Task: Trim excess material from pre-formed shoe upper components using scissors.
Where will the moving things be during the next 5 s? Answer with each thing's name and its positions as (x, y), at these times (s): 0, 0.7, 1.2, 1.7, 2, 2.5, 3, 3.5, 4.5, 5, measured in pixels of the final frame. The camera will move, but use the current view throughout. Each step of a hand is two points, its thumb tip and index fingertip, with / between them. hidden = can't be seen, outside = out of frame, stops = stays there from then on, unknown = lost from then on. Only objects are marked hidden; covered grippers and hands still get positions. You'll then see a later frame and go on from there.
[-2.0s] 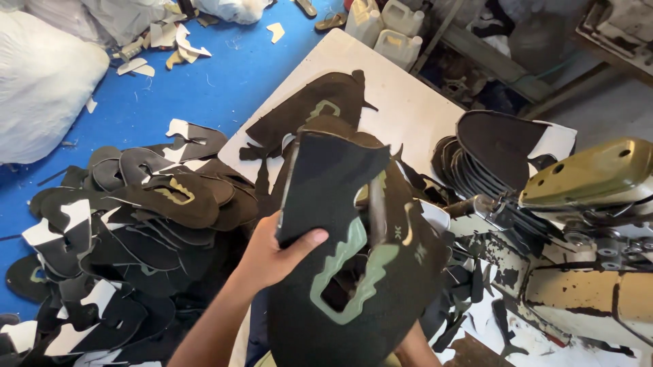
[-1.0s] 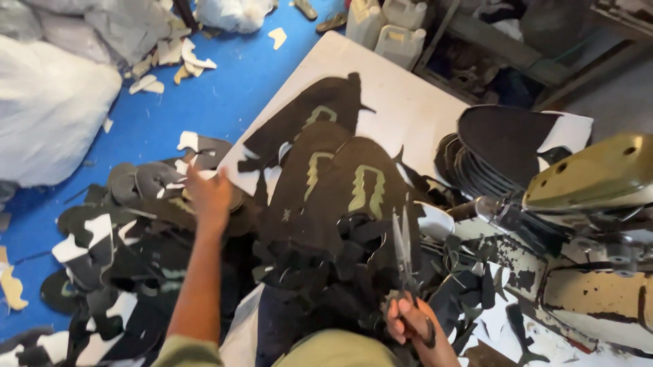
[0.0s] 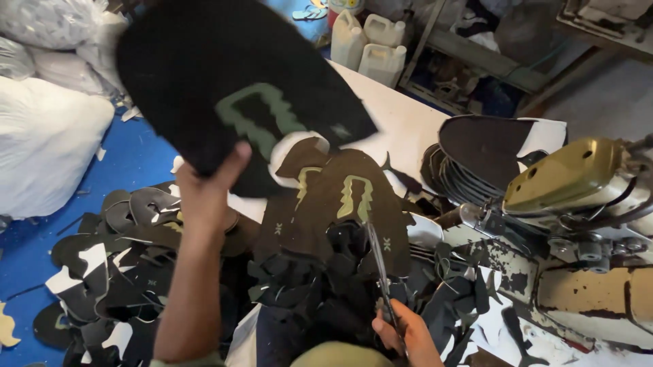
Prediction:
metal scissors: (385, 285) (372, 310) (386, 353) (371, 284) (376, 276) outside (370, 299) (371, 305) (368, 309) (363, 315)
black shoe upper with green trim: (250, 107) (304, 206) (308, 221) (307, 222) (310, 224) (302, 217) (328, 231) (326, 227) (327, 230) (341, 251)
left hand: (246, 152)/(238, 146) (308, 260)/(304, 233) (319, 279)/(319, 263) (327, 280)/(327, 264) (329, 283)/(331, 264) (311, 268)/(310, 250) (324, 281)/(325, 267) (315, 280)/(316, 260) (305, 272)/(307, 257) (311, 280)/(315, 261)
right hand: (374, 321)/(380, 321) (363, 353)/(357, 335) (354, 350)/(344, 315) outside (373, 337)/(362, 332) (363, 320)/(348, 310) (355, 335)/(345, 299) (363, 340)/(363, 334) (360, 347)/(369, 347) (356, 351)/(357, 345)

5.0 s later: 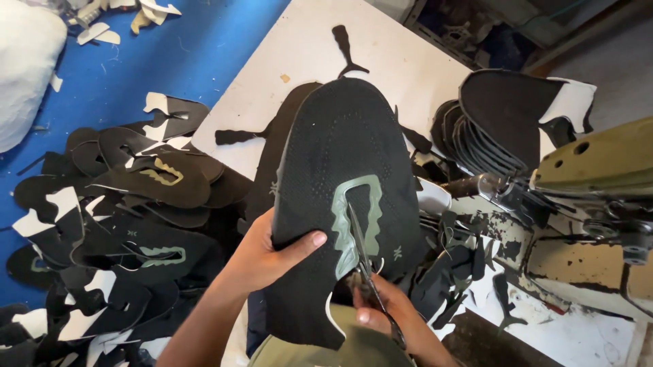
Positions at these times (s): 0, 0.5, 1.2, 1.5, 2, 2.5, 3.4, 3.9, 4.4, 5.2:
metal scissors: (366, 273) (369, 276) (377, 272) (375, 267) (373, 272) (373, 252) (383, 254) (384, 249) (374, 242) (356, 243)
black shoe upper with green trim: (352, 209) (354, 215) (360, 216) (358, 218) (351, 228) (355, 228) (365, 228) (376, 228) (362, 225) (350, 243)
left hand: (319, 239)/(322, 218) (323, 245)/(327, 219) (333, 258)/(335, 235) (328, 246)/(329, 228) (331, 237)/(334, 205) (332, 240)/(330, 214) (332, 231)/(330, 191) (328, 245)/(332, 178) (326, 258)/(325, 222) (321, 241)/(319, 196)
right hand: (359, 309)/(359, 302) (364, 316)/(361, 297) (358, 307)/(351, 287) (360, 304)/(361, 304) (361, 307)/(357, 297) (362, 298)/(343, 270) (390, 301)/(360, 249) (402, 301)/(389, 245) (362, 292)/(346, 239) (351, 333)/(349, 313)

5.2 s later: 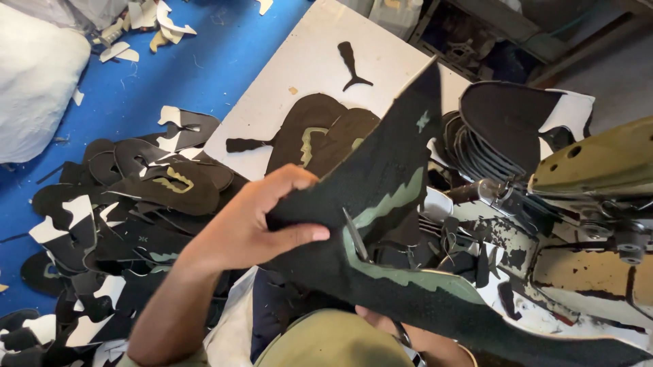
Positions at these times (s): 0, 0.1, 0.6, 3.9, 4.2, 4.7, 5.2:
metal scissors: (360, 247) (362, 251) (371, 243) hidden hidden hidden (380, 227)
black shoe upper with green trim: (352, 240) (353, 244) (370, 238) (381, 249) (382, 248) (378, 258) (372, 262)
left hand: (324, 237)/(322, 195) (327, 242)/(326, 203) (337, 253)/(338, 225) (346, 241)/(347, 228) (345, 237)/(345, 217) (335, 220)/(326, 209) (329, 221)/(325, 211)
right hand: (355, 336)/(353, 316) (359, 365)/(357, 346) outside/(386, 362) unknown

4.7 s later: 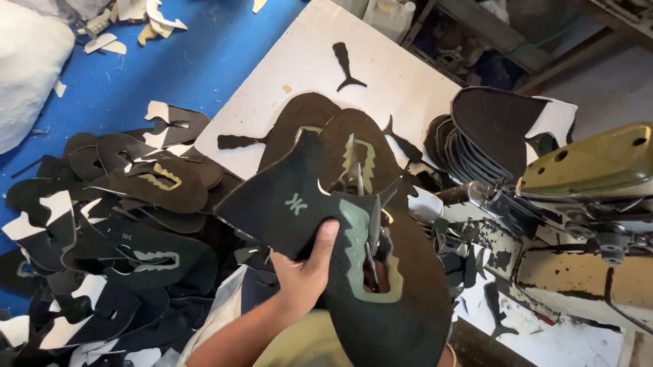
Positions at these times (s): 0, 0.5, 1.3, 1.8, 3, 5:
metal scissors: hidden (371, 232) (361, 236) (366, 248) (406, 261) (371, 232)
black shoe upper with green trim: (372, 260) (367, 263) (340, 282) (266, 256) (165, 192) (165, 192)
black shoe upper with green trim: (356, 158) (356, 158) (356, 158) (356, 158) (361, 163) (314, 179)
left hand: (329, 223)/(321, 212) (324, 223)/(320, 213) (318, 224)/(318, 213) (201, 210)/(179, 187) (348, 161)/(326, 115) (321, 234)/(319, 215)

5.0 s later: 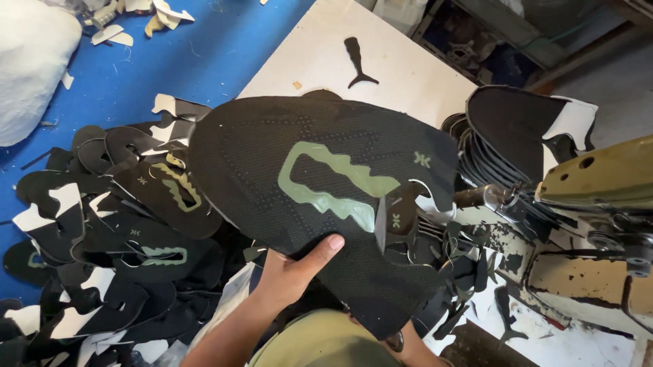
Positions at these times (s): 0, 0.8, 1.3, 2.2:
metal scissors: (382, 234) (386, 243) (388, 247) (375, 283)
black shoe upper with green trim: (326, 183) (325, 181) (348, 198) (353, 195)
left hand: (334, 243)/(332, 222) (323, 226)/(325, 210) (337, 244)/(338, 221) (319, 221)/(320, 203)

